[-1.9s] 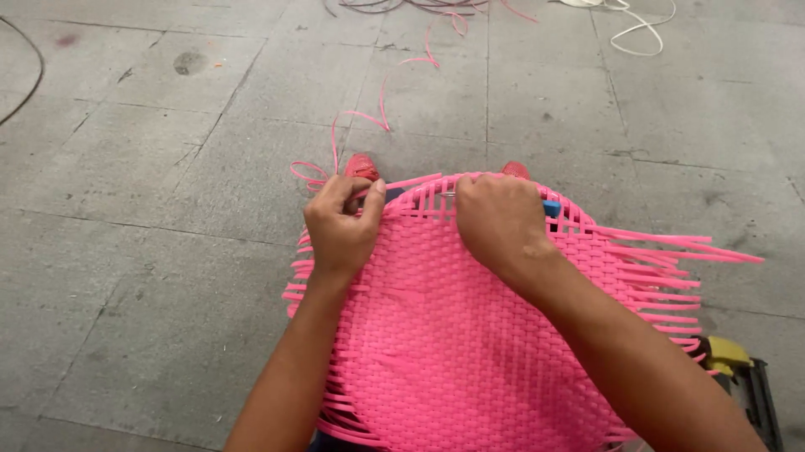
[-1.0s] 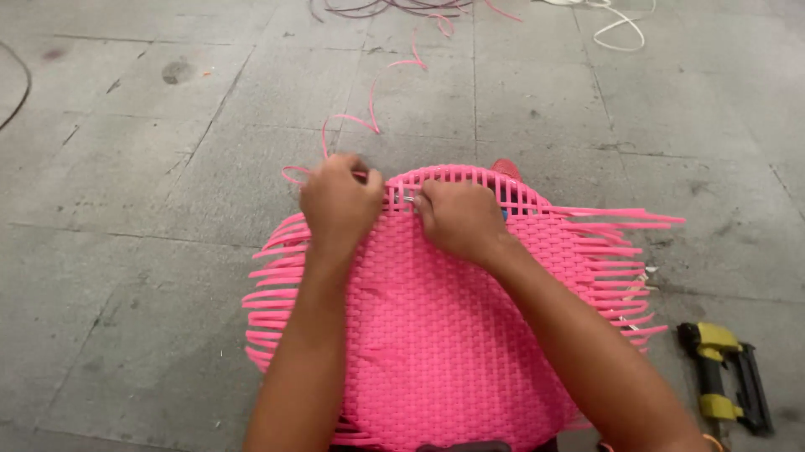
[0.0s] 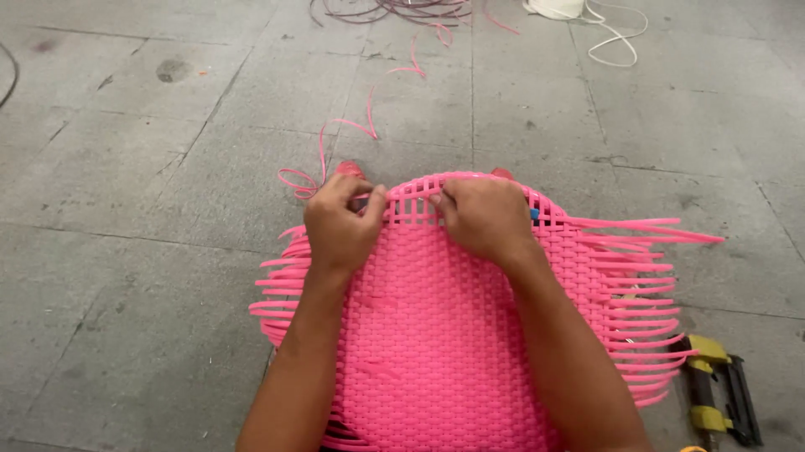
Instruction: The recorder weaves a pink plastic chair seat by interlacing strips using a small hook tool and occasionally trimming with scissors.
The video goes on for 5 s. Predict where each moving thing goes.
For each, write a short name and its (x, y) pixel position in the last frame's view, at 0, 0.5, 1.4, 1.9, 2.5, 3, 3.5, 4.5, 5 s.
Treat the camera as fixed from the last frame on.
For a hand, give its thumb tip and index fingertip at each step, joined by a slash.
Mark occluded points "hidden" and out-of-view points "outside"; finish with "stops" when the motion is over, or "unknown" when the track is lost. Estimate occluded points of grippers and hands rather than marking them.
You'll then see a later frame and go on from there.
blue-handled hook tool: (488, 208) (493, 208) (511, 196) (510, 209) (544, 213) (526, 214) (518, 211) (697, 237) (650, 216)
long pink plastic strip: (377, 196) (374, 190) (353, 190) (368, 193) (365, 198) (379, 194) (359, 191) (401, 210) (428, 200)
left hand: (377, 186)/(369, 191) (385, 189)/(376, 189) (359, 183)/(354, 191) (371, 185)/(364, 189) (371, 189)/(364, 198) (385, 190)/(379, 193) (356, 182)/(353, 193) (408, 215)/(400, 207) (409, 214)/(428, 196)
right hand: (435, 196)/(452, 204) (439, 199)/(457, 207) (469, 203)/(481, 211) (462, 206)/(473, 208) (494, 220)/(505, 225) (482, 206)/(495, 211) (483, 202)/(494, 215) (647, 216)/(657, 218) (611, 198)/(594, 190)

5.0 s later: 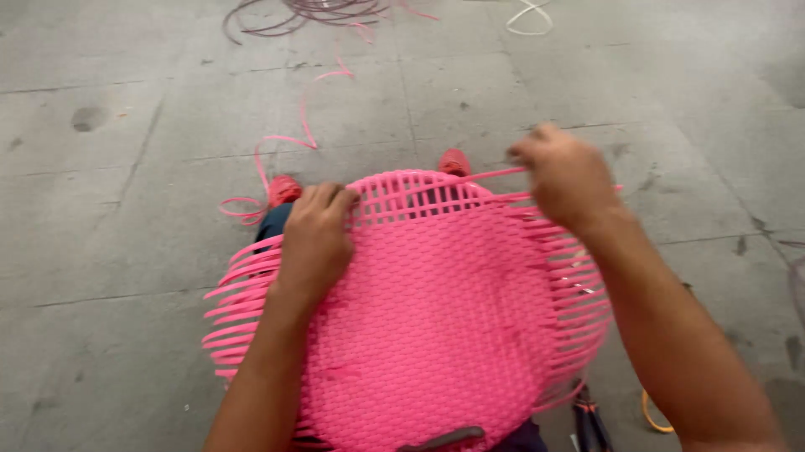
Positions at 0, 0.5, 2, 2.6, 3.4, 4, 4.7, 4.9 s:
blue-handled hook tool: (566, 173) (439, 204) (497, 208) (466, 223) (562, 242) (518, 231) (488, 221) (489, 221)
long pink plastic strip: (358, 198) (364, 206) (375, 190) (364, 199) (414, 213) (410, 185) (399, 205) (372, 192)
left hand: (341, 216)/(356, 195) (352, 218)/(365, 201) (375, 184)/(367, 191) (368, 193)/(356, 199) (417, 220)/(408, 210) (409, 190)/(410, 199) (399, 194)/(390, 199) (383, 185)/(376, 194)
right hand: (529, 163)/(513, 159) (409, 204)/(392, 193) (452, 212)/(474, 199) (433, 206)/(447, 215) (520, 217)/(532, 219) (485, 211)/(498, 213) (458, 208)/(467, 213) (459, 209)/(468, 214)

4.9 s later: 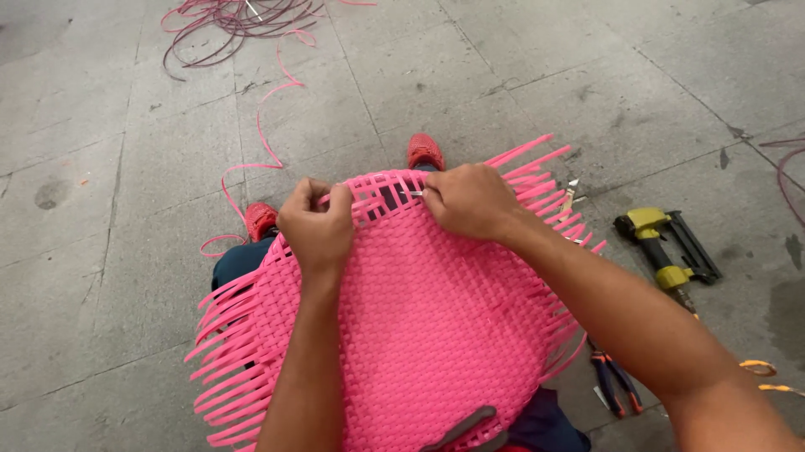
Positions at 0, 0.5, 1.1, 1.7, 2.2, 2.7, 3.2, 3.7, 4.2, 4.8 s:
pink woven chair seat: (402, 316) (392, 320) (388, 314) (388, 309) (381, 309) (379, 313) (392, 307) (398, 312) (383, 311) (377, 313)
blue-handled hook tool: (459, 196) (451, 195) (557, 242) (513, 203) (476, 146) (467, 148) (478, 170) (586, 182) (502, 138) (483, 158)
long pink plastic strip: (333, 197) (376, 190) (410, 203) (388, 171) (377, 170) (394, 173) (413, 181) (489, 192) (423, 174) (432, 175)
left hand: (341, 187)/(339, 198) (375, 181)/(366, 184) (403, 218)/(392, 205) (421, 177)/(413, 192) (388, 162)/(379, 169) (392, 164)/(385, 169) (415, 178)/(405, 178) (475, 204)/(475, 181) (418, 170)/(412, 177) (428, 177)/(417, 183)
right hand: (425, 191)/(437, 193) (416, 192)/(431, 187) (515, 231)/(529, 231) (497, 205)/(497, 185) (456, 165)/(433, 166) (448, 169)/(423, 165) (453, 172)/(458, 167) (526, 177)/(535, 166) (487, 164)/(452, 175) (450, 173)/(442, 168)

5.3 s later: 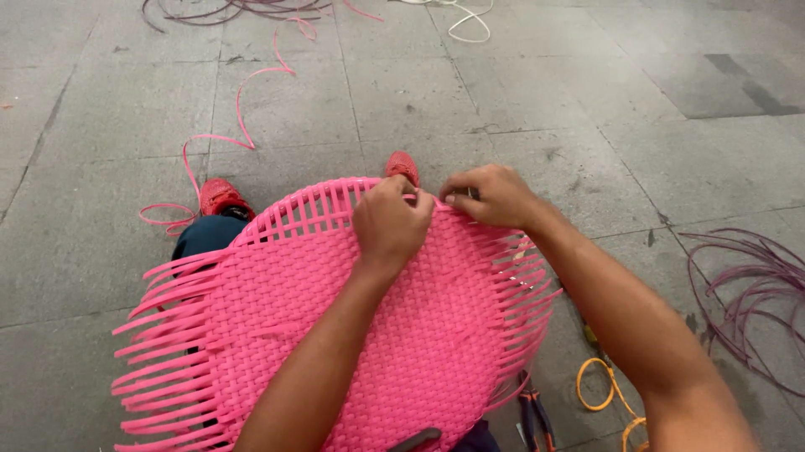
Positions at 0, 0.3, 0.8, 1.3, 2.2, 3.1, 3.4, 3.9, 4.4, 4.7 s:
pink woven chair seat: (352, 318) (349, 311) (344, 314) (361, 325) (368, 313) (391, 300) (391, 300) (391, 300) (395, 315) (397, 314)
blue-handled hook tool: (481, 195) (487, 187) (566, 165) (428, 195) hidden (294, 368) (225, 360) (304, 262) (369, 181) (336, 164)
dark-handled scissors: (415, 441) (415, 441) (415, 441) (415, 441) (390, 420) (243, 372) (182, 350) hidden hidden hidden
long pink plastic strip: (434, 201) (446, 194) (484, 189) (174, 173) (210, 228) (82, 299) (79, 313) outside (179, 192) (195, 212)
left hand: (422, 189)/(411, 193) (439, 194)/(428, 196) (426, 205)/(426, 189) (351, 219)/(362, 193) (213, 206)/(219, 218) (76, 297)/(87, 313) (66, 313)/(80, 327) outside (175, 207)/(168, 174) (183, 209)/(179, 200)
right hand: (452, 202)/(443, 193) (449, 197)/(449, 188) (525, 167)/(537, 160) (426, 193)/(410, 192) (390, 416)/(388, 407) (242, 334)/(223, 366) (173, 300)/(160, 351) (386, 423)/(382, 410) (354, 199)/(334, 200) (318, 197)/(323, 195)

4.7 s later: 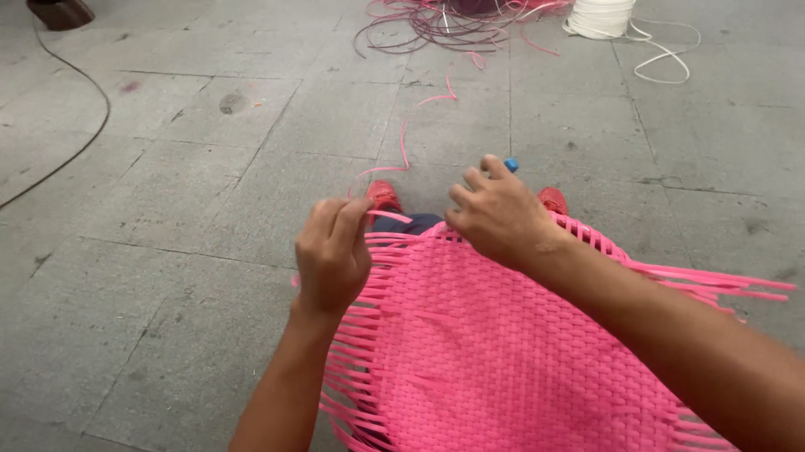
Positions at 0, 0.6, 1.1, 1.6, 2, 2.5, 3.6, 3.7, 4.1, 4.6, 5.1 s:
pink woven chair seat: (522, 345) (507, 348) (514, 342) (518, 343) (516, 345) (499, 340) (501, 344) (501, 346) (495, 344) (503, 350) (504, 346)
blue-handled hook tool: (487, 191) (477, 193) (483, 211) (483, 212) (498, 214) (516, 219) (507, 206) (506, 209) (521, 216) (572, 251) (780, 272)
long pink plastic strip: (375, 212) (399, 223) (384, 202) (409, 225) (417, 233) (449, 223) (435, 211) (450, 218) (447, 221) (472, 236) (521, 238)
left hand: (367, 208)/(366, 200) (394, 231)/(392, 218) (378, 212)/(385, 218) (403, 221)/(400, 232) (414, 228)/(406, 225) (434, 235)/(439, 210) (446, 218)/(436, 214) (453, 218)/(444, 216) (447, 216)/(442, 215) (451, 234)/(448, 223) (445, 230)/(443, 227)
right hand: (464, 217)/(468, 217) (460, 217)/(456, 217) (463, 222)/(450, 223) (464, 223)/(450, 224) (483, 225)/(452, 230) (469, 206)/(483, 205) (473, 230)/(467, 230) (475, 228)/(466, 229) (498, 231)/(479, 228) (547, 235)/(551, 239) (749, 257)/(762, 264)

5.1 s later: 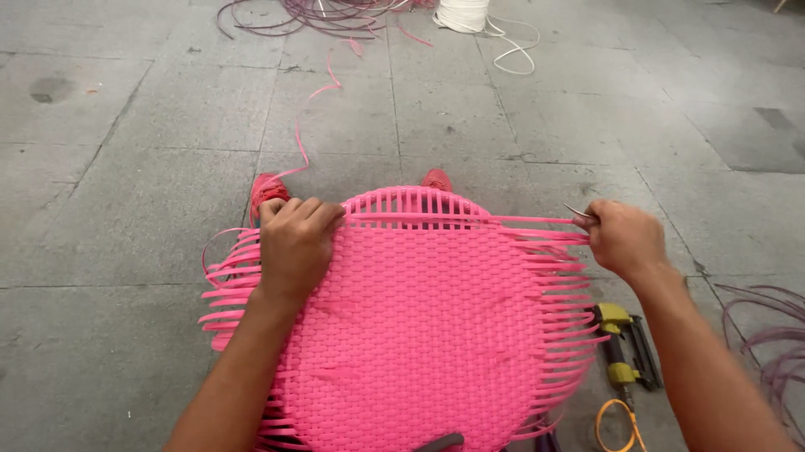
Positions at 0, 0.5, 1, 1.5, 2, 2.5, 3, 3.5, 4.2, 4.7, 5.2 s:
blue-handled hook tool: (606, 226) (650, 181) (434, 211) (421, 217) (442, 209) (435, 217) (468, 217) (493, 222) (502, 234) (465, 224) (589, 231)
long pink plastic strip: (415, 217) (360, 193) (329, 195) (329, 200) (332, 200) (361, 209) (323, 200) (327, 213) (334, 208) (393, 207) (413, 214)
left hand: (341, 216)/(339, 213) (339, 193)/(360, 203) (321, 191)/(316, 189) (331, 198)/(316, 195) (336, 199)/(321, 196) (359, 201)/(349, 196) (311, 189)/(302, 195) (325, 197)/(313, 203) (334, 196)/(322, 199) (367, 251)/(361, 190) (357, 221)/(357, 207)
right hand: (587, 216)/(595, 221) (628, 172)/(618, 159) (405, 220)/(415, 221) (389, 215)/(397, 221) (413, 215)/(418, 218) (395, 207)/(403, 211) (428, 215)/(441, 225) (443, 221)/(458, 231) (458, 228)/(471, 226) (433, 211)/(449, 214) (552, 216)/(566, 218)

